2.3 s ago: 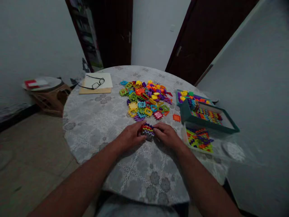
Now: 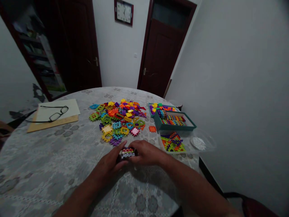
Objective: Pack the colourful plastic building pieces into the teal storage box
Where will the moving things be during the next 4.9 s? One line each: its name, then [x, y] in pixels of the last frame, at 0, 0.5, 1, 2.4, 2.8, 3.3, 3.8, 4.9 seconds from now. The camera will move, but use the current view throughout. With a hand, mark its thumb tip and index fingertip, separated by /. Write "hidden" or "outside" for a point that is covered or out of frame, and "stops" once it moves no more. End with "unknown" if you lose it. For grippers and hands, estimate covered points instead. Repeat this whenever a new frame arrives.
red-fronted stack of building pieces: [135, 131] [135, 131] [135, 131] [135, 131] [135, 131] [134, 135] [131, 149] [130, 159]
orange square building piece: [153, 129] [153, 129] [153, 129] [153, 129] [153, 129] [153, 129] hidden [138, 152]
left hand: [125, 160]/[126, 143] [125, 158]/[127, 145] [125, 158]/[128, 147] [125, 160]/[128, 155] [125, 160]/[128, 156] [114, 149]/[117, 142] [117, 151]/[115, 141] [129, 162]/[129, 152]

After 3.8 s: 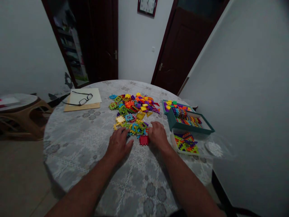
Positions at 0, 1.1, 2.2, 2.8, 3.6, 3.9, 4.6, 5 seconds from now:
red-fronted stack of building pieces: [144, 140] [142, 148] [137, 148] [138, 146] [133, 148] stops
orange square building piece: hidden [150, 143] [138, 143] hidden hidden hidden hidden hidden
green square building piece: hidden hidden hidden hidden hidden [136, 137] [139, 145] [138, 147]
left hand: [131, 139]/[130, 130] [142, 151]/[142, 142] [136, 147]/[139, 140] [136, 148]/[141, 147] [129, 151]/[132, 140] stops
right hand: [151, 128]/[150, 123] [154, 140]/[152, 141] [143, 143]/[142, 142] [149, 132]/[147, 131] [140, 145]/[134, 145] [138, 147]/[131, 145] [143, 145]/[137, 143] [143, 146]/[135, 144]

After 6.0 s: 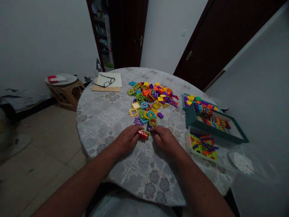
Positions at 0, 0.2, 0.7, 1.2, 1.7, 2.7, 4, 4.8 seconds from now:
left hand: [138, 134]/[144, 129] [138, 134]/[144, 130] [139, 136]/[145, 129] [139, 136]/[143, 126] [140, 137]/[145, 126] [140, 137]/[145, 128] [140, 137]/[144, 125] [139, 137]/[143, 120]
right hand: [156, 135]/[150, 132] [162, 128]/[159, 128] [158, 127]/[156, 125] [153, 130]/[150, 129] [153, 129]/[147, 126] [158, 123]/[155, 121] [153, 123]/[152, 122] [148, 130]/[142, 126]

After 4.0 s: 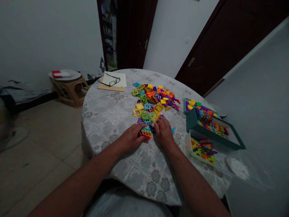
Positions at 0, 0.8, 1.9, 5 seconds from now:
red-fronted stack of building pieces: [146, 133] [146, 133] [161, 123] hidden
left hand: [143, 137]/[147, 126] [142, 136]/[146, 121] [143, 130]/[144, 120] [143, 135]/[146, 132]
right hand: [156, 124]/[155, 123] [152, 130]/[145, 126] [161, 126]/[164, 121] unknown

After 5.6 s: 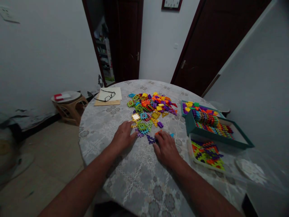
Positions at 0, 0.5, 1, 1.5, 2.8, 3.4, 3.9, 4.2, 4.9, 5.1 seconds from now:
blue and green stack of building pieces: [143, 127] [146, 126] [137, 123] [137, 125] [144, 129] [136, 119] [136, 122] [143, 129] [144, 132] [143, 133]
purple square building piece: [140, 133] [140, 133] [140, 133] [140, 133] [140, 133] [141, 135] [147, 128] [147, 127] hidden hidden
left hand: [136, 132]/[135, 123] [143, 129]/[145, 121] [137, 126]/[138, 117] [136, 127]/[140, 120] [142, 127]/[145, 125] [137, 122]/[138, 117] [137, 124]/[138, 115] [144, 131]/[146, 121] [140, 136]/[148, 122] [139, 137]/[149, 123]
right hand: [155, 144]/[154, 137] [162, 140]/[158, 137] [160, 139]/[157, 135] [148, 137]/[147, 134] [149, 130]/[147, 131] [143, 137]/[144, 130] [148, 133]/[148, 130] [152, 130]/[150, 129] [150, 132]/[146, 128] [147, 132]/[143, 129]

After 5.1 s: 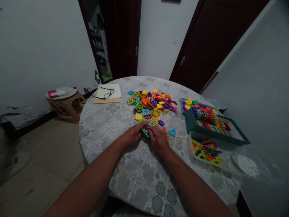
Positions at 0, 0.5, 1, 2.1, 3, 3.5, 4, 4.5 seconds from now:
yellow square building piece: [139, 117] [139, 117] [139, 117] [139, 117] [139, 117] [141, 124] [143, 128] hidden
left hand: [141, 135]/[150, 122] [140, 135]/[150, 121] [140, 130]/[147, 118] [141, 130]/[146, 123] [136, 117]/[137, 111] [137, 126]/[139, 126] [140, 130]/[144, 130] [142, 133]/[143, 125]
right hand: [149, 130]/[145, 127] [145, 134]/[145, 125] [147, 133]/[145, 127] [151, 131]/[147, 124] [147, 135]/[144, 129] [148, 134]/[145, 128] [146, 135]/[143, 126] [144, 136]/[142, 128]

